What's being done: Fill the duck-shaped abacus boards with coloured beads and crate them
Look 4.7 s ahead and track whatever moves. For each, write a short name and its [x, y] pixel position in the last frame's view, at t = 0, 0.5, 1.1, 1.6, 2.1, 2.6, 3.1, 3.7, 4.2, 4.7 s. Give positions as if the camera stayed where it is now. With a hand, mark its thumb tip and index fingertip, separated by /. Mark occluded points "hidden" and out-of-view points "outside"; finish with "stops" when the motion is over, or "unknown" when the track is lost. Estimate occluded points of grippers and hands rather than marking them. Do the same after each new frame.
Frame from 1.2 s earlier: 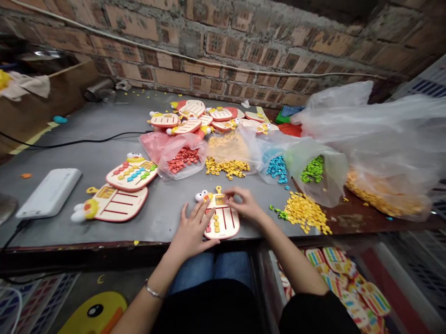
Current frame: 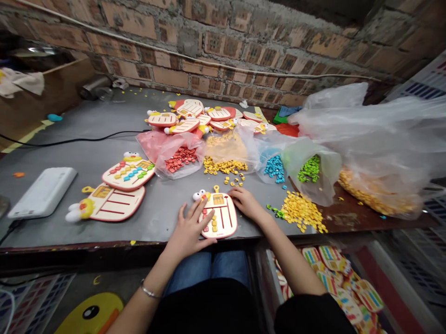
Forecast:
yellow bead: [229, 194] [223, 196] [222, 201] [212, 212] [214, 218] stops
right hand: [231, 196]/[226, 197] [225, 196]/[223, 198] [227, 205]/[223, 205] [215, 213]/[211, 208] [232, 191]/[228, 190] [227, 198]/[223, 200] [261, 191]/[259, 186] [285, 188]/[279, 186] [286, 189]/[282, 188] [287, 191]/[282, 189]

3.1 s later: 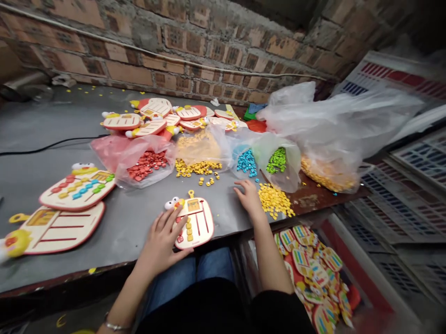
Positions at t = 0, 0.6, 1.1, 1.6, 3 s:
right hand: [235, 188]/[232, 183] [257, 181]/[252, 180] [258, 182]/[254, 181] [259, 184]/[255, 183] [196, 212]/[191, 215]

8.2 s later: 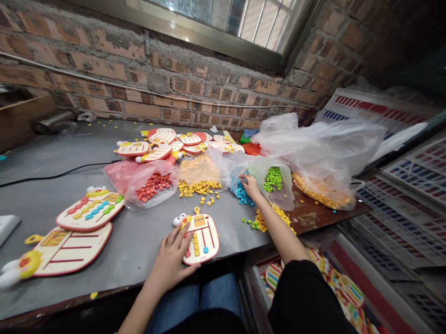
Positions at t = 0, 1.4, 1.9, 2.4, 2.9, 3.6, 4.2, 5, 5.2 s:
blue bead: hidden [202, 228] [204, 245] stops
blue bead: hidden hidden hidden [232, 202] [207, 217] [203, 235] [203, 240] stops
blue bead: hidden hidden hidden hidden hidden hidden [244, 185] [213, 214] [206, 218]
left hand: [193, 259]/[194, 233] [195, 261]/[195, 234] [194, 260]/[195, 233] [199, 264]/[204, 239] [200, 262]/[204, 240] [197, 260]/[202, 231] [198, 260]/[204, 236] stops
right hand: [241, 181]/[239, 179] [204, 229]/[200, 223] [237, 208]/[234, 204] [232, 204]/[229, 204] [208, 218]/[206, 222] [204, 236]/[202, 230] [244, 188]/[241, 186] [216, 214]/[212, 212] [209, 219]/[205, 220]

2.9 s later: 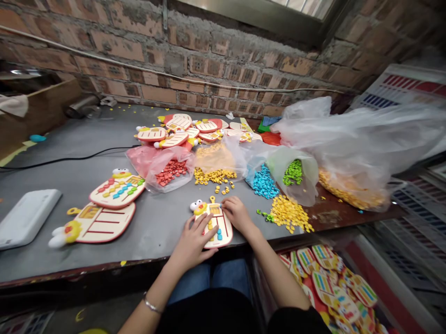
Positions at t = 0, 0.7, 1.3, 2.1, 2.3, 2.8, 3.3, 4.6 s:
blue bead: [222, 205] [218, 223] [218, 227] stops
blue bead: hidden hidden [261, 176] [229, 203] [221, 206] [222, 206] [220, 203] [217, 218]
left hand: [215, 247]/[219, 227] [211, 245]/[217, 219] [213, 245]/[219, 223] [213, 246]/[218, 223] [213, 246]/[219, 223] [214, 246]/[218, 223] [214, 246]/[218, 222] [213, 247]/[216, 217]
right hand: [223, 206]/[221, 210] [219, 224]/[217, 218] [260, 179]/[257, 177] [231, 204]/[227, 201] [224, 208]/[220, 209] [225, 208]/[219, 209] [223, 203]/[218, 203] [219, 219]/[217, 208]

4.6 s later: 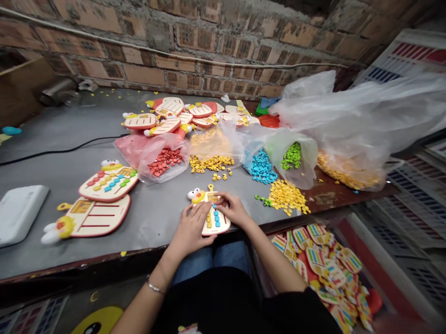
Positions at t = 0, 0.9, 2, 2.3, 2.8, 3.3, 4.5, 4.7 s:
green bead: hidden [220, 195] [225, 214] [225, 213] [226, 217] stops
green bead: hidden hidden [221, 195] [222, 201] [225, 211] stops
green bead: hidden hidden hidden hidden hidden [220, 194] [223, 205] [223, 204]
green bead: hidden hidden hidden hidden hidden [267, 199] [221, 194] [220, 196]
right hand: [217, 207]/[214, 196] [222, 196]/[218, 197] [224, 196]/[220, 196] [229, 206]/[223, 204] [260, 198]/[255, 199] [223, 195]/[219, 197] stops

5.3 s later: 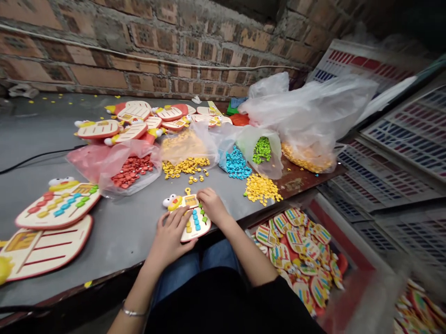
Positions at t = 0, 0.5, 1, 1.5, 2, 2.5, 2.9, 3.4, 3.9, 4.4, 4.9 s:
green bead: [199, 196] [215, 198] [215, 198] [215, 198] [215, 198] [215, 198] [215, 198] [215, 198] [215, 198] [208, 195] [210, 197]
small yellow plastic piece: hidden hidden hidden hidden hidden [239, 196] [232, 200] [230, 205] [230, 205] [210, 195] hidden
right hand: [199, 198]/[193, 201] [248, 192]/[244, 191] [248, 188]/[244, 189] [250, 187]/[247, 186] [251, 187]/[248, 186] [242, 197]/[239, 197] [235, 201]/[232, 202] [231, 206]/[229, 203] [231, 206]/[230, 208] [210, 197]/[209, 199] [197, 198]/[198, 201]

